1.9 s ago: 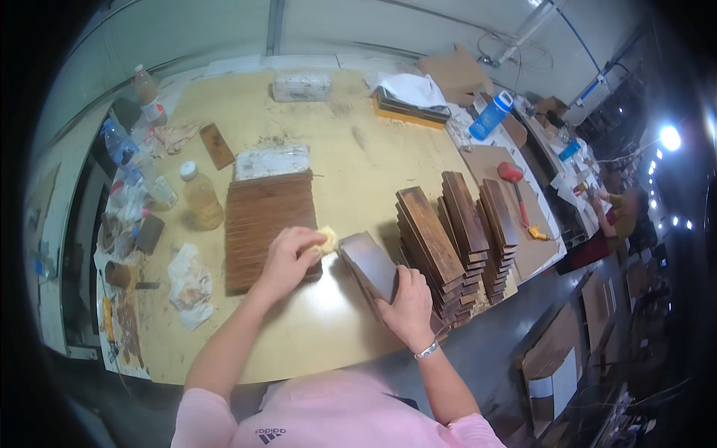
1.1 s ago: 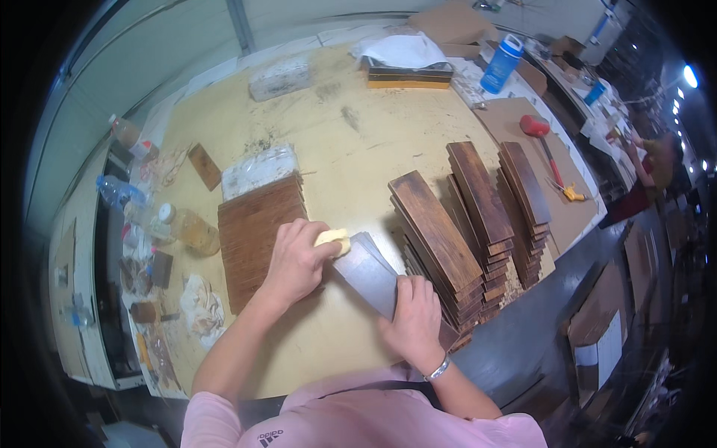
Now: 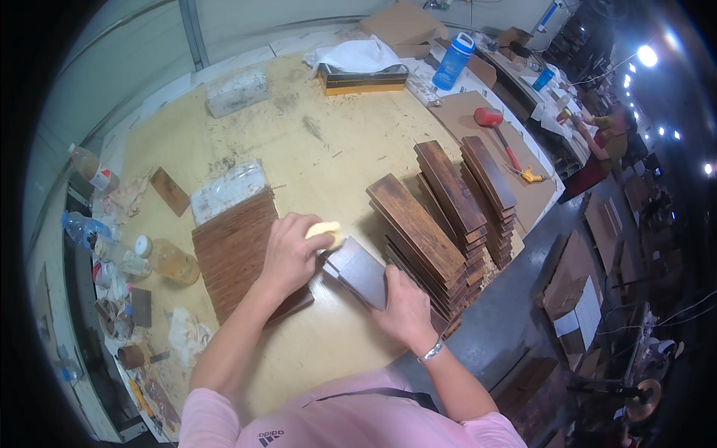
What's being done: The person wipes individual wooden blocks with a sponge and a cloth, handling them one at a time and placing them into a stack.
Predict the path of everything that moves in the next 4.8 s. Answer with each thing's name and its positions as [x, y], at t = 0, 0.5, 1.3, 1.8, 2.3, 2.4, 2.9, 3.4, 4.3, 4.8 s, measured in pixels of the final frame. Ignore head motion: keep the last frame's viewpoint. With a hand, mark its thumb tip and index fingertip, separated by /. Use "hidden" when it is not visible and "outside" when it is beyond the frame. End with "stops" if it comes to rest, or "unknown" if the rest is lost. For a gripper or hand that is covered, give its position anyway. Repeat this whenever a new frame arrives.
yellow sponge: [326, 234] [321, 234] [370, 337] [368, 337] [259, 356] [236, 356] [233, 365] [228, 338] [290, 379] [219, 316]
bunch of glossy wooden planks: [370, 279] [368, 280] [381, 294] [381, 298] stops
dark brown wooden plank: hidden hidden hidden hidden [268, 325] [268, 325] [277, 340] [289, 353] [297, 340] [301, 372]
left hand: [315, 250]/[330, 245] [308, 247]/[320, 240] [360, 349]/[360, 309] [358, 351]/[364, 313] [253, 369]/[254, 339] [233, 368]/[227, 339] [241, 380]/[223, 351] [241, 354]/[228, 335] [289, 391]/[280, 378] [229, 333]/[212, 311]
right hand: [375, 307]/[389, 273] [373, 307]/[391, 269] [399, 285]/[383, 301] [406, 288]/[385, 302] [297, 333]/[290, 318] [296, 326]/[286, 313] [299, 336]/[300, 332] [311, 353]/[304, 343] [314, 334]/[296, 363] [319, 356]/[287, 393]

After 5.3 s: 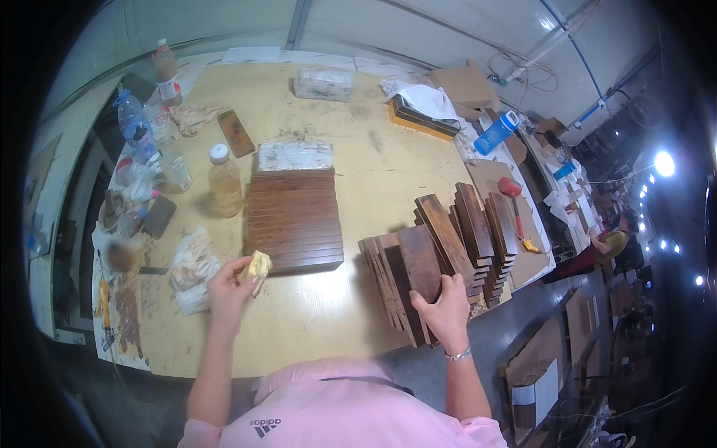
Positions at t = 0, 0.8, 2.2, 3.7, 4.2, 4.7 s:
yellow sponge: [259, 268] [241, 289] [233, 253] [262, 273] [273, 288] [246, 303]
dark brown wooden plank: [423, 274] [408, 286] [408, 286] [408, 286] hidden hidden
dark brown wooden plank: [294, 268] [291, 278] [306, 314] [426, 275] [410, 278] [415, 287]
left hand: [256, 280]/[251, 258] [238, 302]/[231, 282] [235, 273]/[234, 252] [256, 286]/[252, 266] [268, 299]/[265, 280] [243, 314]/[238, 296]
right hand: [413, 296]/[435, 283] [313, 285]/[314, 277] [334, 322]/[334, 318] [414, 301]/[441, 282] [407, 302]/[433, 274] [301, 277]/[302, 252]

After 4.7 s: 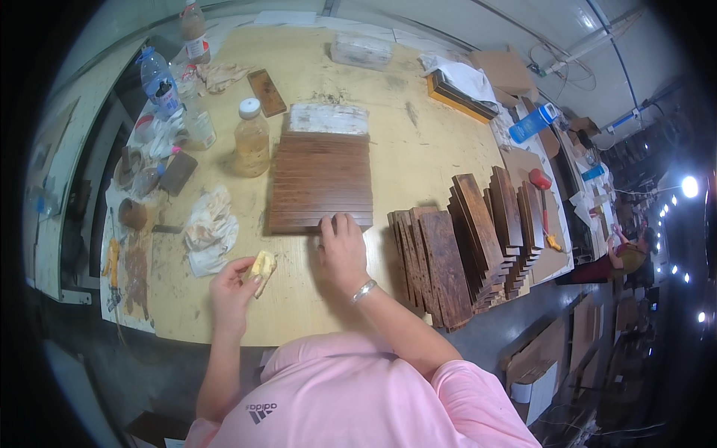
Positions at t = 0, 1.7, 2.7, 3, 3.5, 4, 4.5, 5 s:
yellow sponge: [263, 268] [262, 235] [320, 279] [311, 249] [297, 199] [287, 220] [279, 239] [273, 255]
dark brown wooden plank: [318, 228] [330, 291] [348, 239] [334, 262] [334, 283] [353, 277] [445, 258] [448, 268]
left hand: [260, 280]/[256, 260] [256, 254]/[256, 229] [302, 292]/[314, 278] [300, 280]/[308, 265] [288, 232]/[291, 213] [287, 249]/[291, 230] [280, 259]/[283, 241] [266, 274]/[265, 256]
right hand: [325, 244]/[328, 218] [348, 296]/[353, 294] [359, 242]/[366, 245] [346, 259]/[336, 263] [329, 282]/[311, 295] [350, 273]/[325, 290] [438, 274]/[468, 257] [336, 238]/[344, 216]

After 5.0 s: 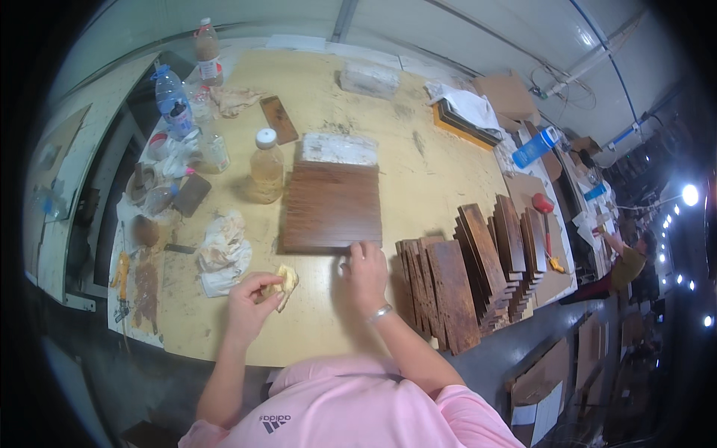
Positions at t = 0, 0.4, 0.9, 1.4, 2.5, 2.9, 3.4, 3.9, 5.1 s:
yellow sponge: [286, 281] [264, 268] [313, 277] [283, 264] [283, 227] [303, 256] [351, 319] [283, 262] [335, 324]
dark brown wooden plank: [329, 250] [324, 261] [328, 289] [332, 310] [333, 310] [351, 302] [361, 295] [468, 281] [463, 292]
dark brown wooden plank: hidden hidden hidden hidden hidden hidden hidden [333, 243] [314, 267]
left hand: [279, 298]/[279, 282] [259, 279]/[257, 265] [304, 295]/[311, 279] [275, 283]/[280, 265] [281, 244]/[279, 229] [300, 275]/[301, 260] [336, 328]/[350, 289] [277, 275]/[276, 248] [329, 337]/[335, 312]
right hand: [346, 266]/[354, 245] [348, 272]/[351, 267] [346, 301]/[340, 295] [362, 317]/[356, 308] [362, 303]/[315, 324] [366, 303]/[326, 312] [381, 299]/[342, 311] [462, 307]/[480, 294] [342, 284]/[336, 292]

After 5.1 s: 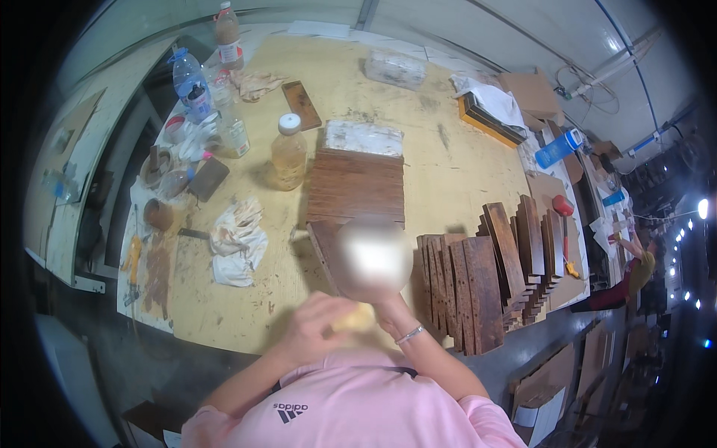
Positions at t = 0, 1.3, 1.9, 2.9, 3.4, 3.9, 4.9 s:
yellow sponge: [353, 318] [366, 287] [302, 223] [302, 265] [292, 259] [248, 228] [251, 227]
dark brown wooden plank: [334, 258] [358, 277] [356, 295] [379, 296] [391, 297] stops
bunch of brown wooden planks: hidden hidden [356, 210] [356, 210] [354, 210] [348, 218] [277, 269]
left hand: [346, 330]/[354, 305] [357, 293]/[363, 276] [303, 240]/[297, 214] [297, 276]/[294, 256] [287, 269]/[284, 251] [245, 236]/[241, 223] [246, 238]/[245, 221]
right hand: [362, 276]/[354, 284] [374, 287]/[342, 299] [379, 298]/[333, 304] [366, 237]/[377, 208] [359, 230]/[361, 191] [356, 233]/[357, 194] [302, 258]/[307, 248]

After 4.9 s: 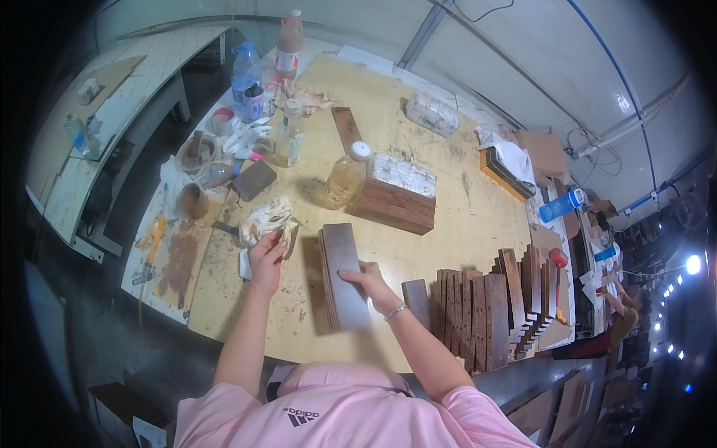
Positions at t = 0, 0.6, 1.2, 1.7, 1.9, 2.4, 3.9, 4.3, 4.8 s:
yellow sponge: [288, 236] [290, 236] [291, 237] [280, 246] [288, 254] [380, 326] [306, 239] [385, 343] [381, 339]
bunch of brown wooden planks: [391, 208] [393, 207] [406, 227] [357, 265] [355, 256] stops
mottled orange-brown wooden plank: hidden hidden hidden hidden [362, 265] [388, 261] [380, 313] [390, 298] [390, 309]
left hand: [282, 245]/[282, 229] [285, 249]/[283, 233] [286, 250]/[284, 232] [276, 254]/[276, 237] [279, 264]/[281, 245] [364, 337]/[376, 320] [306, 262]/[289, 220] [370, 362]/[379, 321] [371, 356]/[376, 320]
right hand: [340, 273]/[340, 266] [396, 225]/[403, 189] [405, 230]/[404, 224] [365, 262]/[367, 253] [366, 264]/[366, 258] [400, 257]/[395, 251] [391, 320]/[391, 303] [384, 295]/[388, 288] [397, 293]/[391, 277]

